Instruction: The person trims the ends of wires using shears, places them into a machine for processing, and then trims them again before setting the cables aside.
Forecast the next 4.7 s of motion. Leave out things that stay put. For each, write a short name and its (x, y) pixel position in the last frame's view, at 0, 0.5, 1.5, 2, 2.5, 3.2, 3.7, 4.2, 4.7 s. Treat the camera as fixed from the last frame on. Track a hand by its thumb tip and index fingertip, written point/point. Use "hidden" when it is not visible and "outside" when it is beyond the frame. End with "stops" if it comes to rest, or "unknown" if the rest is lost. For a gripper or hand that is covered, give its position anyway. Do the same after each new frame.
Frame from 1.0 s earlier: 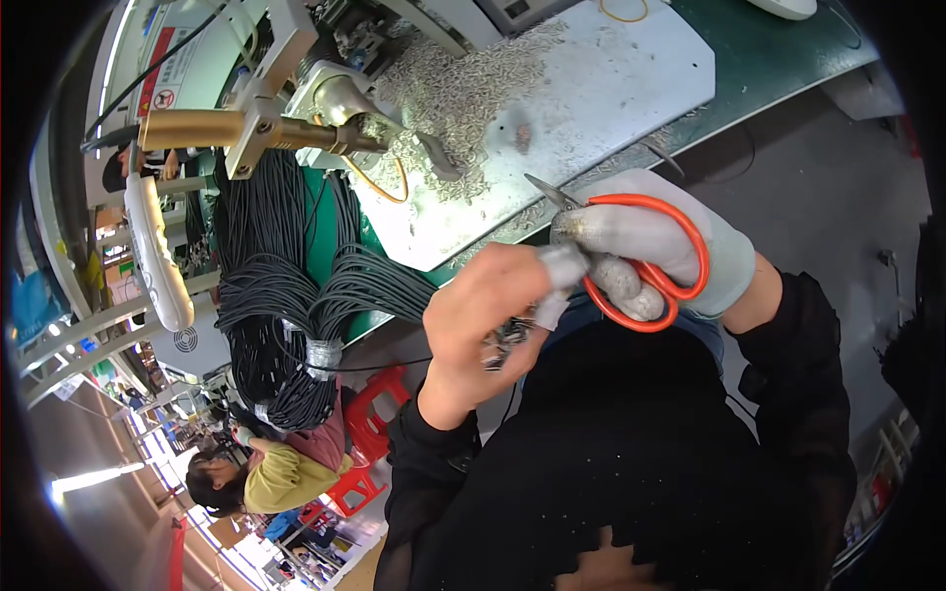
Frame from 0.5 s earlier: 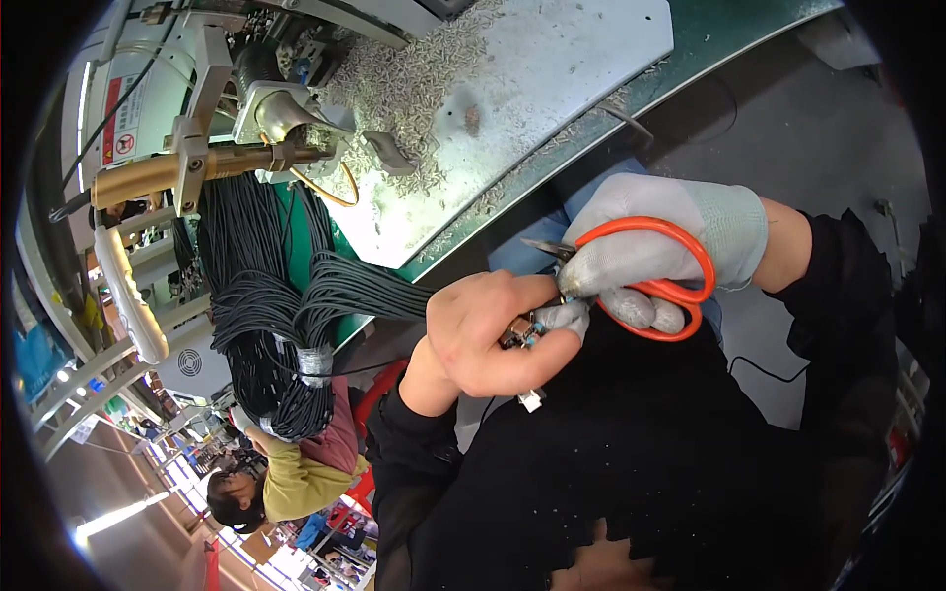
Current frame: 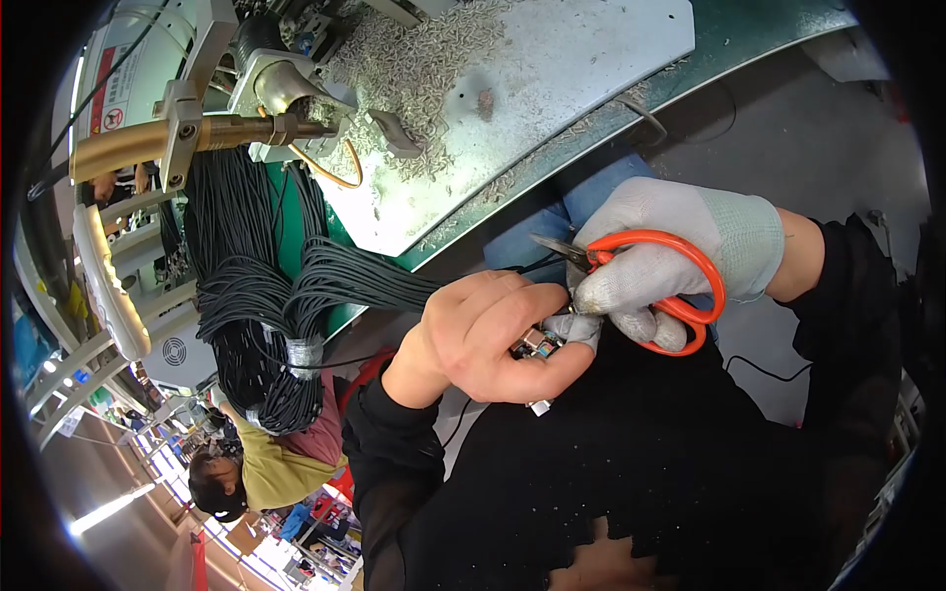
red-handled shears: (633, 281) (565, 261) (548, 246) (519, 252) (429, 104) (428, 110) (439, 113) (460, 92) (464, 134)
bundle of black cables: (367, 281) (343, 274) (342, 283) (331, 280) (406, 258) (411, 249) (410, 255) (411, 260) (412, 252)
single black cable with connector: hidden (498, 226) (479, 193) (459, 213) (372, 138) (382, 131) (371, 137) (373, 137) (379, 136)
left hand: (557, 332)/(588, 341) (483, 245)/(478, 228) (492, 215)/(460, 205) (446, 222)/(425, 215) (365, 151)/(367, 149) (382, 157)/(373, 164) (363, 160)/(370, 167) (371, 149)/(373, 156) (372, 149)/(373, 153)
right hand: (601, 300)/(624, 326) (529, 243)/(524, 215) (537, 222)/(525, 197) (489, 229)/(512, 233) (386, 121)/(421, 125) (397, 145)/(412, 127) (393, 137)/(430, 127) (410, 110)/(428, 96) (459, 127)/(425, 99)

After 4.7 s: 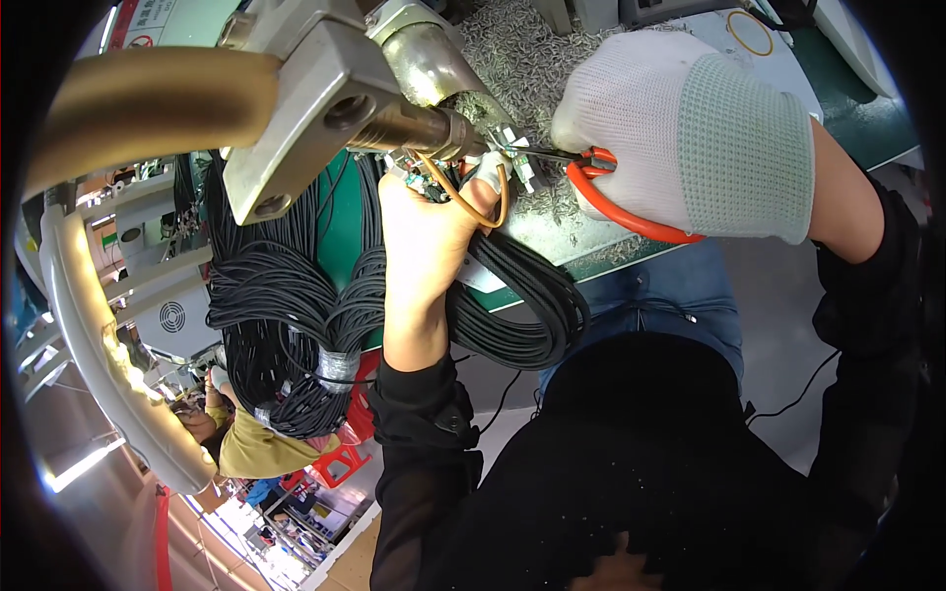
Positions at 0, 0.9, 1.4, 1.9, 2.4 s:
red-handled shears: (606, 185) (577, 141) (567, 147) (566, 146) (729, 214)
single black cable with connector: (500, 152) (502, 146) (500, 155) (500, 149) (617, 225)
left hand: (499, 171)/(480, 167) (492, 171)/(470, 165) (488, 175)/(458, 177) (470, 168)/(473, 183) (408, 131)/(446, 162)
right hand: (602, 175)/(567, 128) (522, 158)/(553, 168) (535, 170)/(553, 169) (536, 153)/(556, 160) (722, 226)/(723, 218)

